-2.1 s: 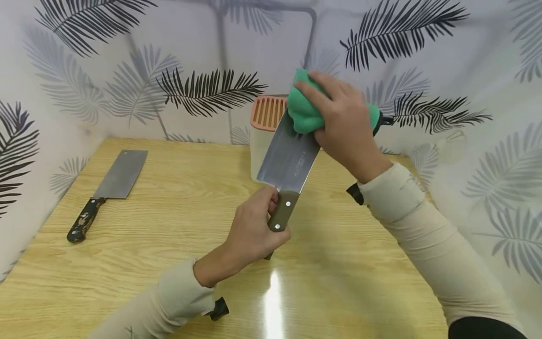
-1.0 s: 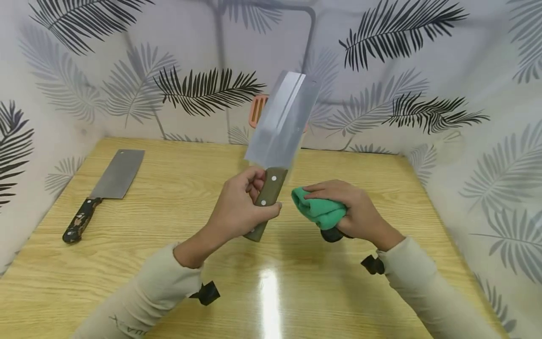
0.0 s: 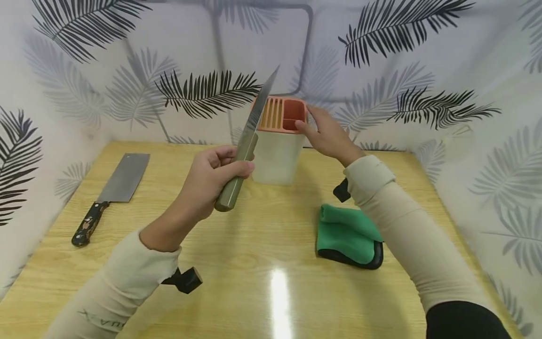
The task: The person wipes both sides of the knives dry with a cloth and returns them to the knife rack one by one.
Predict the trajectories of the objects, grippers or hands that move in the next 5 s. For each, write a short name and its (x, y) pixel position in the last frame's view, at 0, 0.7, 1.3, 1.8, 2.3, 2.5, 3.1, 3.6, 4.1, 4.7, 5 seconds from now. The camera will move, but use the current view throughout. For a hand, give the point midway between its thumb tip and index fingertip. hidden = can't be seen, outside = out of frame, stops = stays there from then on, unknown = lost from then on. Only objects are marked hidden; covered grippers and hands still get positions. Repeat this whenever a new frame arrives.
cleaver with olive-brown handle: (250, 132) (245, 124) (248, 125) (244, 123) (253, 84) (256, 76) (255, 65) (255, 67) (256, 74) (256, 91) (256, 93)
left hand: (254, 161) (248, 147) (251, 148) (250, 116) (268, 83) (266, 66) (263, 57) (265, 60) (264, 66) (266, 86) (267, 89)

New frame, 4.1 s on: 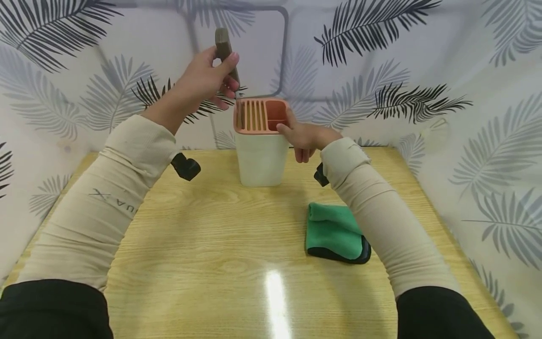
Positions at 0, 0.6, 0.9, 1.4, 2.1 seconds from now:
cleaver with olive-brown handle: (234, 77) (236, 94) (236, 96) (238, 99) (241, 101)
left hand: (242, 69) (246, 88) (247, 91) (249, 96) (228, 136)

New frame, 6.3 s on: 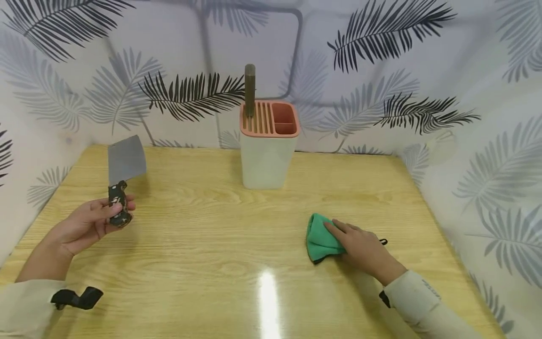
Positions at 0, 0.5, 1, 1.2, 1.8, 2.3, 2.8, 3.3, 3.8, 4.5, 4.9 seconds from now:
cleaver with worn black handle: (124, 172) (144, 171) (179, 187) (197, 197) (241, 209) (261, 218) (264, 220) (270, 221) (274, 219) (291, 220) (283, 202)
green cloth with black underside: (330, 238) (329, 233) (317, 216) (311, 206) (279, 191) (279, 180) (277, 185) (279, 193) (278, 195) (304, 160) (278, 211)
left hand: (137, 199) (163, 210) (195, 234) (208, 246) (245, 261) (260, 271) (264, 271) (271, 269) (272, 266) (280, 267) (276, 264)
right hand: (330, 233) (333, 223) (321, 207) (317, 196) (292, 187) (285, 174) (284, 182) (289, 181) (285, 189) (313, 163) (287, 199)

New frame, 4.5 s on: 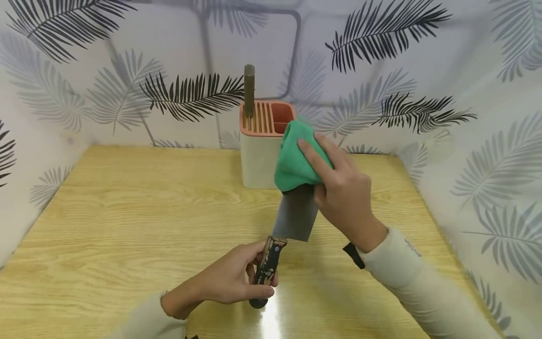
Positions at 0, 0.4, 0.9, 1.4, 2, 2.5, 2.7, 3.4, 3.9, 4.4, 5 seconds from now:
cleaver with worn black handle: (290, 218) (282, 200) (291, 217) (298, 219) (290, 204) (293, 210) (296, 211) (280, 205) (274, 198) (277, 207) (276, 211)
green cloth with black underside: (302, 158) (278, 208) (297, 179) (311, 154) (290, 203) (299, 175) (313, 148) (302, 184) (290, 211) (306, 159) (297, 174)
left hand: (280, 264) (276, 261) (281, 266) (282, 270) (289, 255) (286, 250) (284, 250) (267, 229) (273, 238) (280, 248) (287, 250)
right hand: (312, 161) (286, 197) (306, 180) (321, 160) (295, 197) (311, 171) (323, 157) (313, 181) (297, 205) (314, 161) (310, 169)

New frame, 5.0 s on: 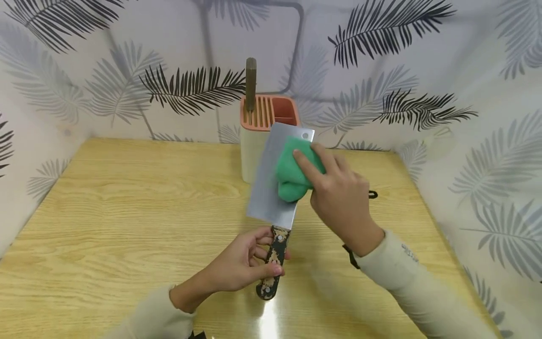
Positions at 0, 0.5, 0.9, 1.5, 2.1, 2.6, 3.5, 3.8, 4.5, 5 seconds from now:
cleaver with worn black handle: (276, 205) (266, 191) (285, 207) (276, 201) (271, 194) (274, 201) (270, 170) (262, 173) (283, 179) (274, 170)
green cloth with black underside: (298, 169) (278, 204) (307, 156) (286, 174) (268, 190) (268, 168) (262, 198) (270, 215) (298, 198) (292, 225)
left hand: (287, 244) (281, 233) (287, 240) (283, 236) (278, 234) (279, 234) (273, 225) (266, 219) (286, 228) (281, 217)
right hand: (311, 164) (290, 196) (315, 159) (297, 169) (277, 182) (274, 164) (253, 199) (266, 211) (303, 195) (295, 222)

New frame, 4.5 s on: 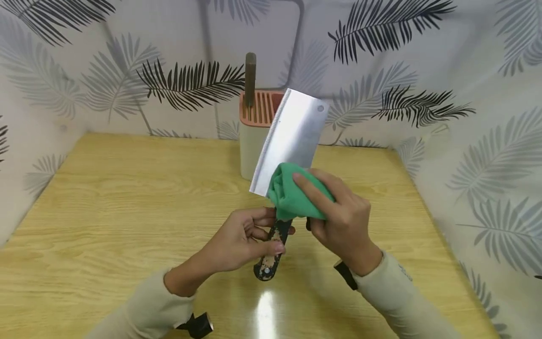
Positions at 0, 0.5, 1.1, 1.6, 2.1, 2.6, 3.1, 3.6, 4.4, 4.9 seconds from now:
cleaver with worn black handle: (283, 174) (274, 165) (271, 167) (281, 174) (291, 186) (296, 185) (304, 204) (286, 189) (283, 185) (272, 168)
green cloth with black underside: (298, 193) (289, 218) (288, 225) (292, 260) (294, 234) (300, 200) (328, 145) (315, 184) (323, 210) (333, 217)
left hand: (286, 224) (281, 213) (283, 212) (288, 220) (291, 244) (294, 246) (302, 255) (290, 233) (282, 227) (272, 202)
right hand: (302, 191) (295, 217) (299, 223) (292, 250) (302, 221) (309, 195) (334, 150) (322, 177) (317, 200) (293, 133)

